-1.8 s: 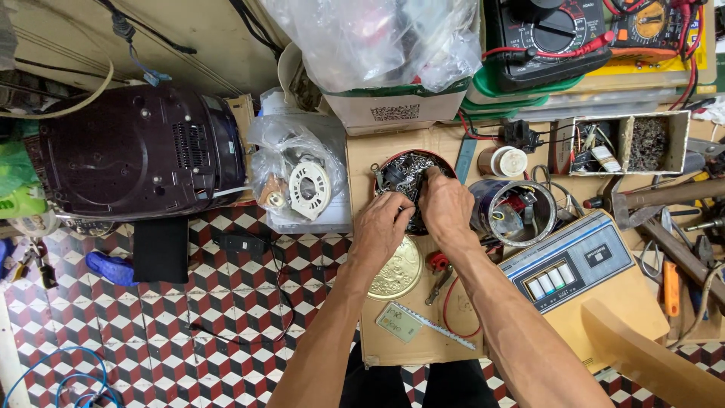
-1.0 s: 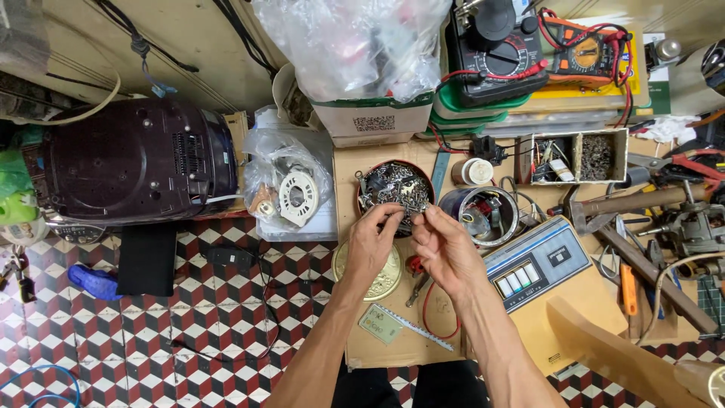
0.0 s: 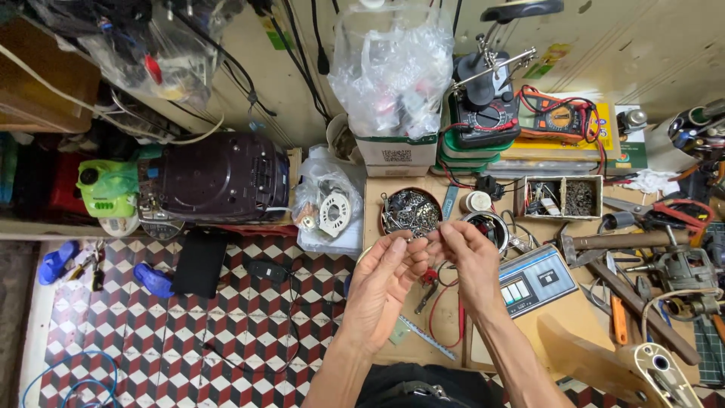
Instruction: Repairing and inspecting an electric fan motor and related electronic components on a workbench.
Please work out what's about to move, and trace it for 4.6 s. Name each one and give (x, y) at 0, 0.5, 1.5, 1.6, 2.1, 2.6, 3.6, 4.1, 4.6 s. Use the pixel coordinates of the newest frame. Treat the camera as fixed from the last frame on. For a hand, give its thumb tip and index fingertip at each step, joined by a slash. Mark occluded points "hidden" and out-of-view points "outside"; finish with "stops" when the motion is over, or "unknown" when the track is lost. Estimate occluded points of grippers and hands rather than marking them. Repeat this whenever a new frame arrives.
small metal screw with spring: (435, 230) (423, 245) (453, 231) (453, 231) (450, 236) (453, 242) (429, 271) (430, 240) (430, 238)
left hand: (394, 245)/(408, 236) (398, 242)/(412, 248) (440, 232)/(448, 235) (439, 232)/(451, 236) (435, 239)/(449, 237) (432, 240)/(450, 246) (412, 231)/(409, 217) (428, 217)/(419, 191) (425, 219)/(423, 202)
right hand: (448, 228)/(438, 227) (441, 261)/(437, 244) (462, 245)/(462, 231) (461, 245)/(461, 230) (456, 254)/(459, 235) (458, 259)/(462, 241) (433, 277)/(432, 278) (432, 247)/(433, 247) (434, 245)/(434, 246)

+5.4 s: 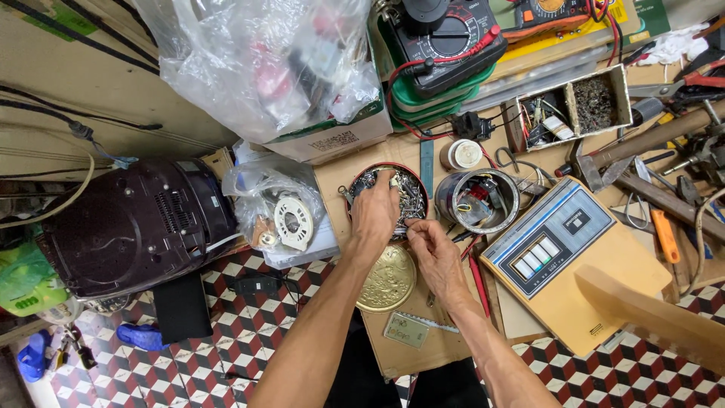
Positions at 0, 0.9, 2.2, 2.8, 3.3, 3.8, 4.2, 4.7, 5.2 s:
small metal screw with spring: (403, 227) hidden (435, 249) (475, 305) (491, 331) (494, 332) (496, 331) (501, 334) (504, 336)
left hand: (393, 189)/(389, 172) (397, 178)/(393, 177) (419, 257)/(426, 244) (459, 308)/(472, 295) (472, 340)/(485, 326) (479, 351)/(483, 338) (482, 350)/(482, 340) (486, 355)/(493, 347) (497, 345)/(500, 339)
right hand: (411, 235)/(411, 230) (414, 232)/(413, 230) (450, 266)/(440, 252) (490, 334)/(490, 314) (505, 357)/(499, 329) (504, 347)/(497, 317) (509, 345)/(502, 315) (514, 345)/(512, 319) (522, 361)/(520, 338)

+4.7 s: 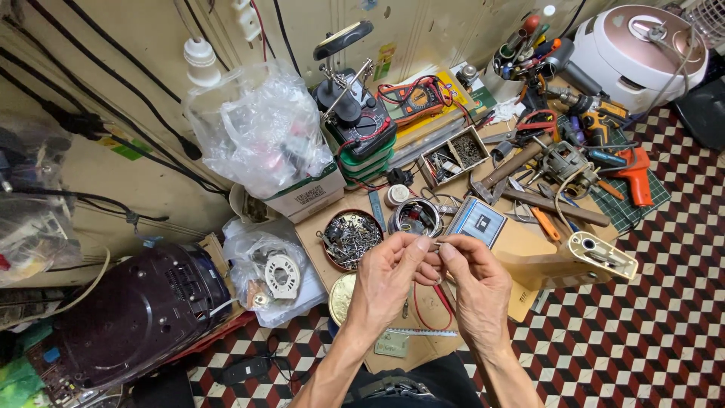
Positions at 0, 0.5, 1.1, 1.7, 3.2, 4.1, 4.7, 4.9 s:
small metal screw with spring: (436, 243) (441, 249) (600, 233) (589, 225) hidden (600, 234) (600, 228) (598, 226)
left hand: (425, 243)/(433, 250) (436, 249)/(441, 255) (586, 252)/(565, 225) (587, 250)/(566, 229) (588, 251)/(581, 224) (601, 248)/(594, 229) (606, 254)/(581, 231) (605, 253)/(581, 231)
right hand: (448, 252)/(444, 241) (455, 260)/(451, 250) (615, 232)/(611, 226) (599, 227)/(593, 223) (595, 234)/(605, 228) (613, 229)/(593, 226) (613, 228)/(604, 227) (608, 229)/(600, 228)

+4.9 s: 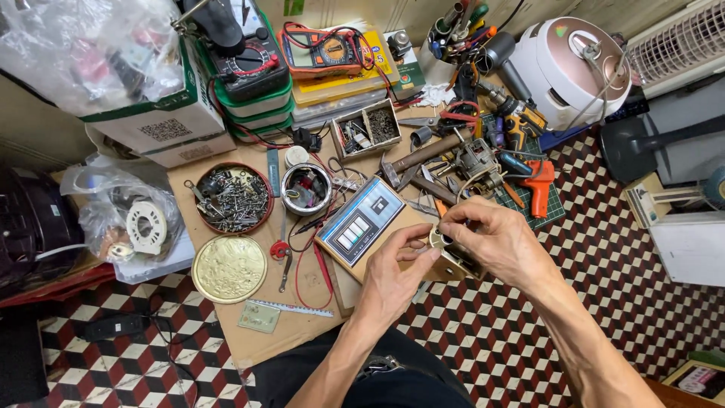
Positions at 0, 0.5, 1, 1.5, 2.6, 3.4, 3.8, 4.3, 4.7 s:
beige fan stand with blue switch panel: (399, 224) (399, 224) (399, 224) (411, 264) (417, 265) (398, 272) (374, 247) (373, 285) (373, 285)
small metal screw with spring: (439, 224) hidden hidden hidden hidden hidden hidden (400, 236) (361, 249)
left hand: (436, 253)/(427, 227) (436, 255)/(429, 231) (430, 253)/(429, 229) (422, 224)/(438, 223) (433, 222)/(440, 217) (399, 233)/(420, 221) (421, 252)/(422, 221) (389, 256)/(390, 229) (364, 274)/(359, 244)
right hand: (446, 229)/(444, 227) (440, 233)/(446, 230) (437, 231)/(443, 225) (473, 223)/(457, 221) (460, 228)/(446, 225) (433, 237)/(445, 230) (431, 235)/(441, 218) (414, 237)/(406, 237) (381, 243)/(372, 237)

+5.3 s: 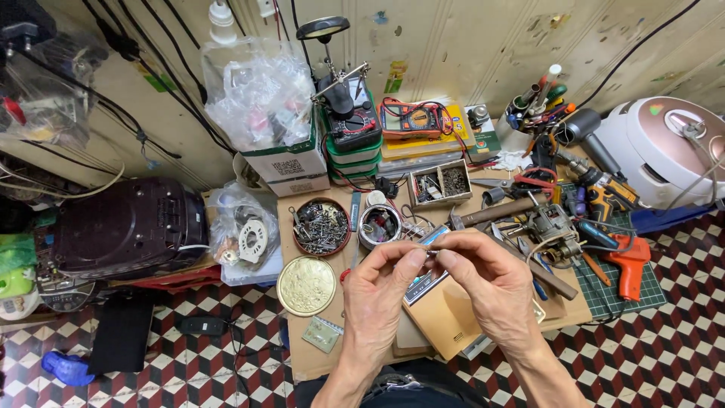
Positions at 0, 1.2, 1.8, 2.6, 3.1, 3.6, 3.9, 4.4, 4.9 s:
small metal screw with spring: (432, 254) (430, 246) (424, 244) (417, 244) (416, 241) (416, 245) stops
left hand: (417, 259)/(421, 249) (417, 254)/(416, 232) (418, 256)/(409, 249) (412, 254)/(402, 250) (405, 254)/(402, 246) (403, 257)/(402, 249) (405, 256)/(404, 250) (409, 261)/(402, 256) (405, 259)/(405, 245)
right hand: (447, 259)/(438, 245) (446, 247)/(440, 243) (432, 244)/(428, 241) (427, 245)/(424, 243) (428, 242)/(421, 240) (434, 242)/(422, 239) (433, 248)/(423, 241) stops

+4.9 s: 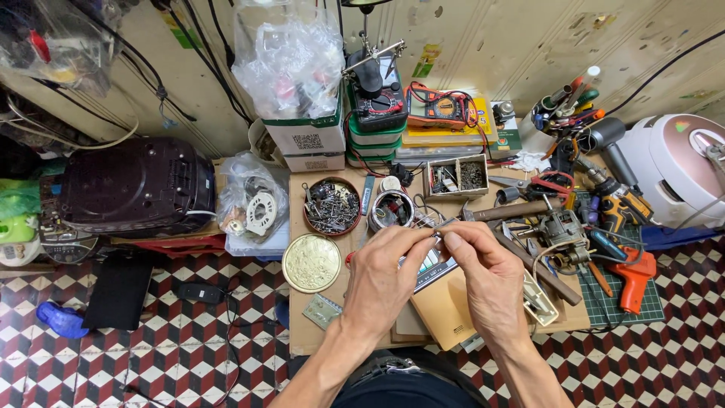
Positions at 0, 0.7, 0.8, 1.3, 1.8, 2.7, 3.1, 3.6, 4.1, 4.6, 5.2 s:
left hand: (426, 245)/(428, 231) (430, 243)/(433, 243) (431, 245)/(432, 244) (432, 246)/(429, 247) (432, 250)/(427, 241) (428, 253)/(425, 241) (435, 256)/(435, 244) (436, 255)/(436, 243) (425, 249)/(431, 239) (423, 249)/(431, 237) (430, 257)/(435, 248)
right hand: (453, 240)/(442, 234) (447, 241)/(437, 231) (446, 241)/(436, 233) (447, 243)/(437, 235) (444, 248)/(436, 239) (439, 252)/(436, 242) (454, 254)/(447, 243) (453, 251)/(443, 245) (454, 251)/(446, 245) (461, 251)/(444, 245) (453, 257)/(439, 255)

